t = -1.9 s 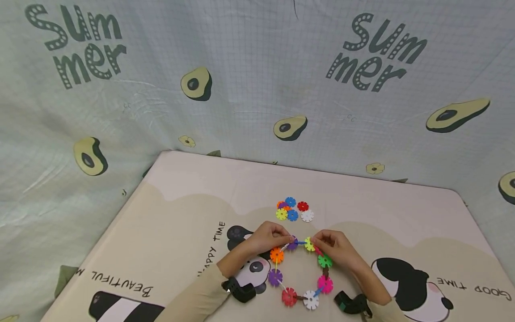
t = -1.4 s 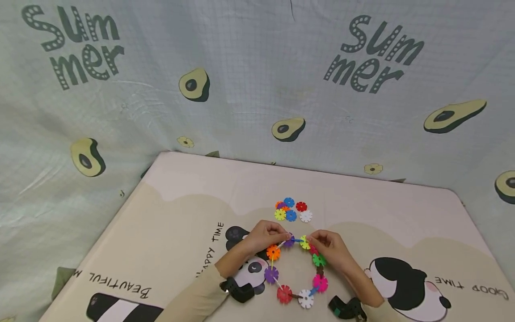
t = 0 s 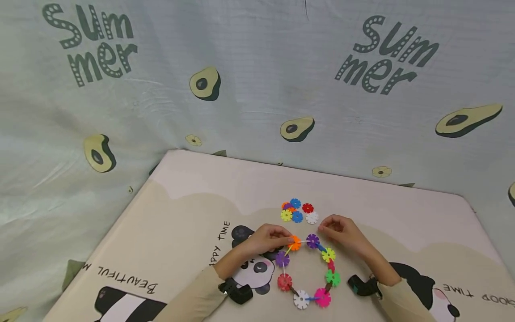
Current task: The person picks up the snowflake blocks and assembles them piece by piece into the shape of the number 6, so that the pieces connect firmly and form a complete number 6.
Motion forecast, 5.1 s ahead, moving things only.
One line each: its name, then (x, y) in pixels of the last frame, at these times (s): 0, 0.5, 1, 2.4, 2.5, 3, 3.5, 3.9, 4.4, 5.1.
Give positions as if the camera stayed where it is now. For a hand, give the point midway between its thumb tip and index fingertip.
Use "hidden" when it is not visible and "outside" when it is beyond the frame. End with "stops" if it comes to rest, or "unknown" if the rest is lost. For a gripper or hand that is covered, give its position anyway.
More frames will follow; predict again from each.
white snowflake block: (312, 217) (312, 217) (314, 224) (305, 234) (305, 234) (304, 235) (301, 236) stops
right hand: (317, 229) (308, 218) (313, 224) (301, 236) (301, 236) (299, 238) (297, 239) (298, 234) (300, 217) (300, 223)

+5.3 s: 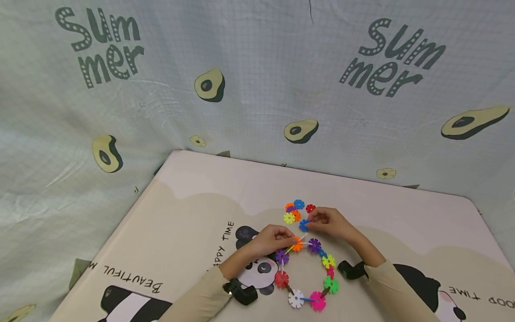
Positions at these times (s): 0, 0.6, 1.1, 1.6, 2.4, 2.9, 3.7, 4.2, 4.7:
blue snowflake block: (304, 225) (311, 229) (311, 230) (309, 234) (309, 237) (305, 236) (302, 236) stops
white snowflake block: hidden hidden (312, 221) (312, 221) (312, 221) (313, 221) (314, 222) (313, 229) (310, 234)
right hand: (305, 224) (309, 225) (309, 226) (308, 231) (307, 233) (303, 231) (312, 222) (313, 229) (309, 236)

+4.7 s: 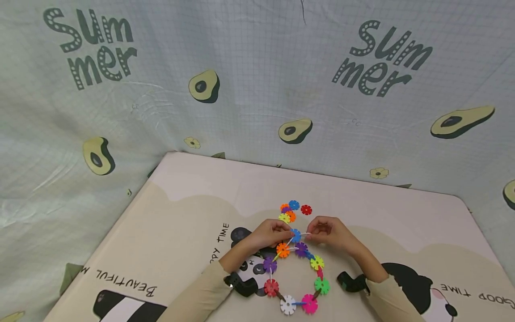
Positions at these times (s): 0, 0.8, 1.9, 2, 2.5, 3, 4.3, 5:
multicolored snowflake block ring: (296, 277) (296, 278) (292, 279) (292, 280) (292, 281) (291, 282) stops
white snowflake block: (290, 242) (289, 244) (282, 246) (281, 246) (279, 246) (279, 248) (279, 247) (275, 254)
blue snowflake block: (295, 236) (295, 237) (287, 239) (287, 240) (284, 241) (284, 243) (284, 242) (279, 246)
white snowflake block: (306, 233) (301, 236) (294, 235) (294, 235) hidden hidden (292, 237) (288, 240)
red snowflake block: (306, 209) (306, 209) (307, 210) (310, 212) (315, 216) (309, 227) (300, 234) (297, 238)
right hand: (305, 236) (299, 238) (302, 211) (302, 212) (309, 219) (306, 226) (295, 234) (296, 230)

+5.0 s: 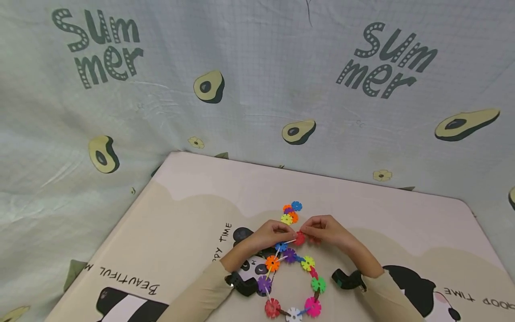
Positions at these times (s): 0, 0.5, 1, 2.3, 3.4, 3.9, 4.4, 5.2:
yellow snowflake block: (286, 219) (286, 219) (289, 221) (309, 234) (307, 241) (305, 238) (304, 239) (299, 239)
right hand: (298, 231) (287, 217) (288, 223) (309, 234) (304, 242) (302, 241) (300, 241) (296, 241)

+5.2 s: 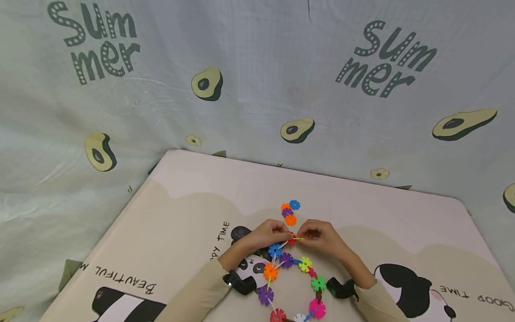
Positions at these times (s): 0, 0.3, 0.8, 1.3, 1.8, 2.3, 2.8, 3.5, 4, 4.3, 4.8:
blue snowflake block: (275, 250) (272, 253) (271, 252) (271, 252) (272, 252) (272, 251) (271, 252) (271, 252) (267, 255) stops
white snowflake block: (283, 244) (279, 247) (277, 243) (278, 244) (277, 243) (278, 243) (277, 244) (276, 244) (272, 246) stops
red snowflake block: (291, 240) (287, 243) (284, 240) (285, 241) (284, 240) (284, 240) (283, 241) (282, 238) (277, 240) stops
yellow snowflake block: (298, 238) (294, 235) (295, 233) (295, 234) (295, 233) hidden hidden (289, 233) (286, 234) stops
orange snowflake block: (291, 220) (291, 220) (290, 220) (291, 222) (298, 226) (304, 231) (300, 233) (298, 231) (294, 232) stops
right hand: (295, 240) (293, 238) (289, 223) (289, 223) (297, 227) (300, 233) (298, 235) (296, 233) (292, 218) (286, 212) (289, 219)

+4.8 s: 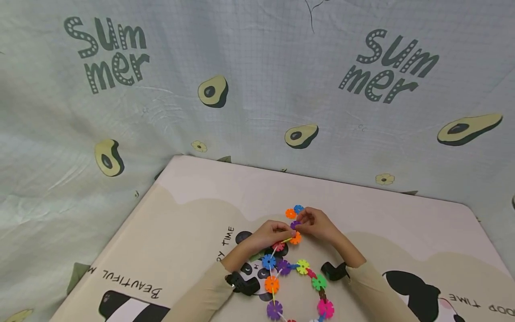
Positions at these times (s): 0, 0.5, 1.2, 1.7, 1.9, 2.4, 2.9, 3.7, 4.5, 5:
purple snowflake block: (296, 225) (304, 233) (305, 238) (304, 239) (303, 238) (300, 235) (297, 234) (299, 238) stops
blue snowflake block: (299, 209) (299, 209) (299, 209) (299, 209) (299, 209) (299, 209) (299, 209) (304, 215) (311, 236) (311, 237)
right hand: (293, 224) (302, 233) (303, 240) (301, 241) (299, 240) (295, 237) (298, 229) (298, 217) (310, 235) (310, 238)

